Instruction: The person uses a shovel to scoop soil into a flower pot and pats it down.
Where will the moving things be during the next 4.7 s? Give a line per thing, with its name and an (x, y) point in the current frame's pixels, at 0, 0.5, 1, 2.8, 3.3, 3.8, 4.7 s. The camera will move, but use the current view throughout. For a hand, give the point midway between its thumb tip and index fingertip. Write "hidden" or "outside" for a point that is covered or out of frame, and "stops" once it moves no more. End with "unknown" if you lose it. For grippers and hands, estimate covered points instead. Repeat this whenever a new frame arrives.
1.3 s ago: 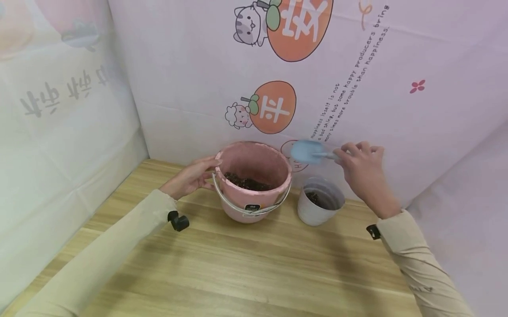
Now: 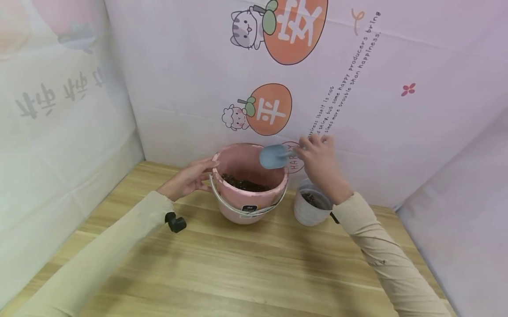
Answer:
light blue garden shovel: (284, 155) (275, 160) (266, 168) hidden hidden (248, 184) (246, 182)
right hand: (307, 151) (293, 155) (277, 159) unknown

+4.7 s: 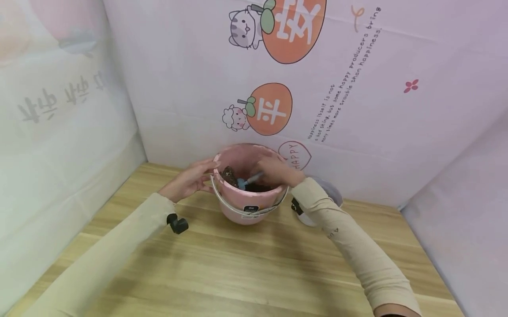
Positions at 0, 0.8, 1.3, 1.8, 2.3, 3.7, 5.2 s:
light blue garden shovel: (247, 182) (249, 178) (256, 173) (259, 167) (265, 164) (310, 159) (347, 187)
right hand: (257, 183) (265, 180) (271, 173) (275, 169) (281, 165) (328, 163) (366, 190)

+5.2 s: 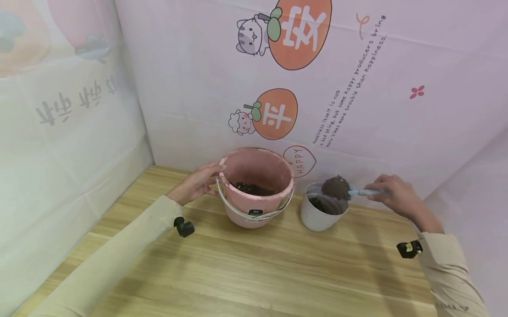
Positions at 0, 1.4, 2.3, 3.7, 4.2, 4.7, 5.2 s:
light blue garden shovel: (352, 192) (355, 184) (338, 166) (280, 164) (269, 168) (266, 184) (264, 187)
right hand: (371, 195) (377, 185) (360, 171) (302, 160) (285, 162) (275, 173) (276, 178)

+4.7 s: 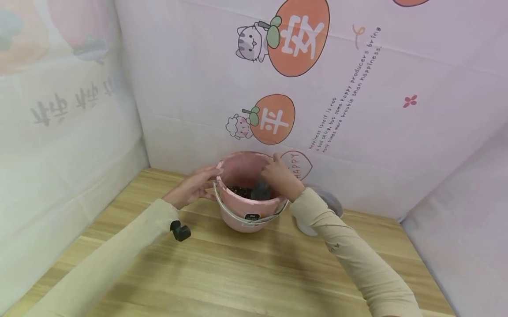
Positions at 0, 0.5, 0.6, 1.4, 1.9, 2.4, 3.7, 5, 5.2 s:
light blue garden shovel: (263, 188) (261, 191) (260, 191) (259, 192) (257, 193) (257, 194) (253, 191) (274, 173) (277, 172)
right hand: (272, 177) (273, 182) (272, 184) (271, 186) (271, 186) (268, 191) (269, 190) (288, 176) (290, 175)

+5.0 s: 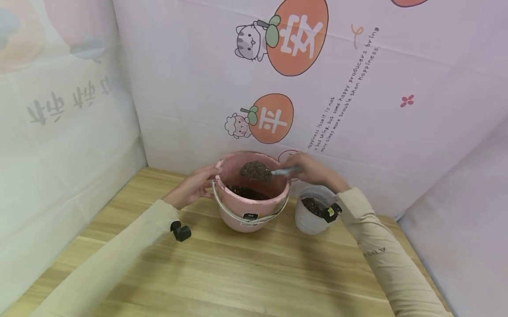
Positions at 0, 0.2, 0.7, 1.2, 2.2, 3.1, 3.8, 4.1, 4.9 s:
light blue garden shovel: (272, 173) (276, 171) (289, 169) (301, 168) (332, 178) (345, 193) (345, 196) (343, 195) (346, 186)
right hand: (286, 175) (289, 174) (302, 172) (313, 172) (345, 181) (358, 196) (361, 197) (362, 194) (366, 185)

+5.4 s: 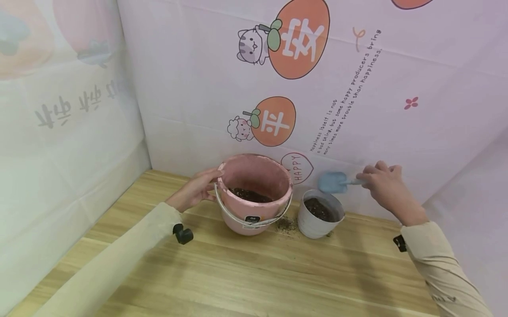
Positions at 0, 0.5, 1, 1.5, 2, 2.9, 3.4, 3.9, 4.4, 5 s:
light blue garden shovel: (344, 182) (337, 176) (318, 167) (302, 164) (283, 166) (265, 193) (260, 197) (260, 197) (258, 196) (253, 194)
right hand: (366, 183) (357, 177) (338, 171) (320, 166) (301, 163) (273, 182) (273, 191) (274, 191) (270, 193) (265, 191)

